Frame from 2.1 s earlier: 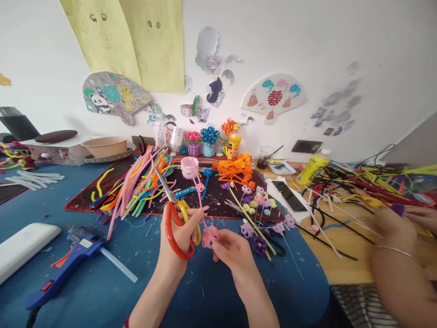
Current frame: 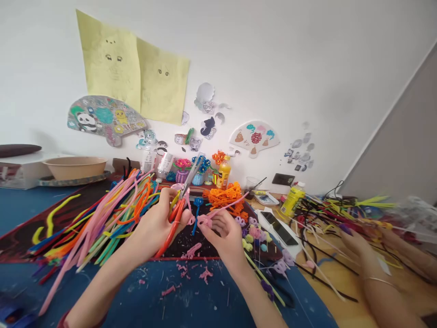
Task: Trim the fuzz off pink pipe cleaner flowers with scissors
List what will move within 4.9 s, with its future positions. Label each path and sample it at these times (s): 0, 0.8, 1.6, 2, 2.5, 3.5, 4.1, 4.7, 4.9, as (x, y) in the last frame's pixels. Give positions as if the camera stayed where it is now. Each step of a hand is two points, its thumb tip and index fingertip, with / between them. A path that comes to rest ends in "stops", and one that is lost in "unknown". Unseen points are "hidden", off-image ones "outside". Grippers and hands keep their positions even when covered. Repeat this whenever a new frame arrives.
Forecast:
red and yellow handled scissors: hidden (198, 220) (198, 224) (201, 225) (204, 227) stops
pink pipe cleaner flower with stem: (205, 221) (220, 216) (218, 219) (221, 221) (220, 222) (217, 227) (216, 228) stops
right hand: (201, 226)/(207, 220) (216, 218)/(219, 214) (222, 215)/(221, 211) (226, 213)/(225, 216) (224, 214)/(223, 217) (223, 216)/(220, 219) (222, 217)/(219, 219) (221, 216)/(217, 218) (221, 218)/(219, 221)

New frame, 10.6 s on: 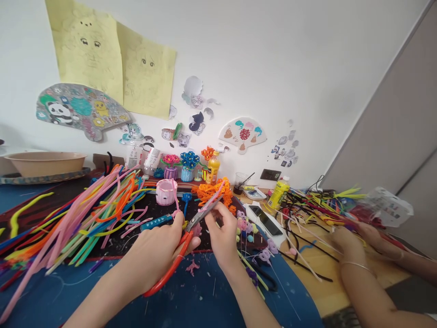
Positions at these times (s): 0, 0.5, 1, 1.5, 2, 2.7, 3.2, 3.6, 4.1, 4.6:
red and yellow handled scissors: (188, 228) (190, 227) (189, 229) (190, 228) (191, 225) (166, 198) (162, 199) (157, 197) (161, 204) hidden
pink pipe cleaner flower with stem: (197, 228) (198, 227) (197, 227) (197, 227) (198, 227) (188, 270) (181, 253) (181, 251) (183, 269) (181, 245)
left hand: (195, 236)/(184, 223) (193, 237)/(185, 224) (195, 239)/(185, 225) (195, 237)/(184, 225) (194, 235)/(183, 227) (195, 216)/(184, 224) (190, 212)/(177, 208) (188, 209)/(177, 224) (187, 214)/(180, 227) unknown
right hand: (206, 211)/(201, 213) (211, 208)/(206, 212) (211, 208)/(207, 213) (209, 209)/(205, 215) (205, 211)/(202, 217) (185, 234)/(187, 241) (181, 233)/(179, 234) (181, 237)/(179, 236) (177, 246)/(174, 244) (191, 222)/(192, 226)

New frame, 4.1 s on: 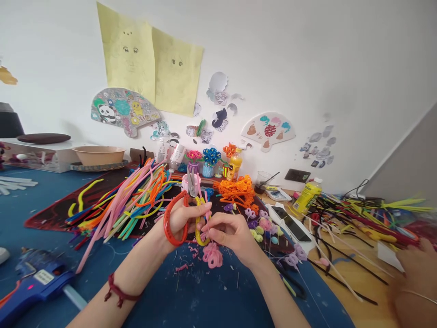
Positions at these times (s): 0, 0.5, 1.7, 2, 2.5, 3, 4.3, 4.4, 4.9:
red and yellow handled scissors: (191, 193) hidden (214, 211) (213, 210) (212, 212) stops
pink pipe cleaner flower with stem: (212, 254) (208, 233) (223, 215) (223, 216) (223, 218) (225, 218) (222, 221) stops
right hand: (207, 233)/(204, 231) (218, 213)/(218, 217) (229, 205)/(225, 202) (228, 205)/(224, 202) (230, 205)/(224, 202) (231, 203)/(226, 201) (227, 208)/(223, 211) (226, 207)/(223, 209) (230, 205)/(228, 209)

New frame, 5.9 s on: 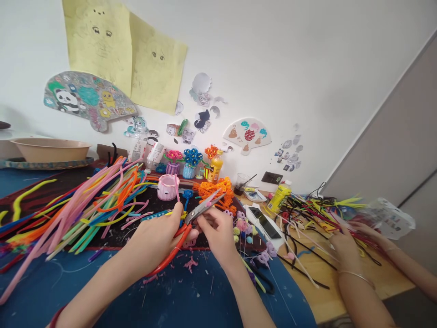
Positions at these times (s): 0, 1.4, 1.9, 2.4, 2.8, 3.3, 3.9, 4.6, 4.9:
red and yellow handled scissors: (188, 220) (194, 218) (195, 224) (194, 221) (181, 203) (164, 192) (164, 194) (175, 198) (188, 217)
pink pipe cleaner flower with stem: (191, 237) (200, 218) (198, 216) (197, 218) (194, 232) (188, 247) (186, 254) (188, 249) (194, 238)
left hand: (194, 227)/(183, 218) (197, 225)/(182, 221) (199, 235)/(184, 226) (198, 232)/(185, 225) (190, 212)/(177, 214) (191, 205)/(181, 199) (193, 211)/(179, 227) (185, 206)/(173, 204) (190, 224)/(181, 216)
right hand: (198, 214)/(194, 220) (213, 207)/(214, 208) (208, 211)/(207, 207) (207, 209)/(205, 207) (206, 209)/(201, 212) (189, 226)/(185, 224) (187, 232)/(182, 233) (191, 222)/(195, 227) (200, 213)/(201, 216)

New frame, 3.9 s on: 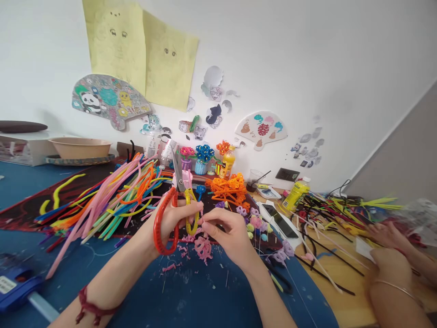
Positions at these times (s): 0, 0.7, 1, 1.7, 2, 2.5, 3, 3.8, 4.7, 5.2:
red and yellow handled scissors: (180, 187) (190, 191) (203, 210) (202, 213) (201, 212) (200, 213) (201, 213) (201, 214) (182, 200) (177, 191)
pink pipe cleaner flower with stem: (203, 246) (204, 241) (209, 231) (213, 219) (215, 216) (217, 213) (218, 212) (217, 213) (232, 215) (222, 220)
left hand: (208, 204)/(195, 219) (201, 200)/(188, 197) (205, 217)/(196, 209) (207, 220)/(195, 212) (206, 222)/(193, 213) (203, 221)/(189, 215) (203, 221)/(193, 210) (205, 223)/(193, 210) (173, 201)/(169, 194) (174, 198)/(168, 192)
right hand: (203, 225)/(198, 225) (207, 215)/(211, 220) (215, 207)/(215, 210) (219, 209)/(215, 209) (220, 208)/(215, 210) (223, 207)/(216, 212) (224, 207)/(217, 216) (221, 209)/(213, 218) (247, 194)/(246, 197) (236, 197)/(235, 203)

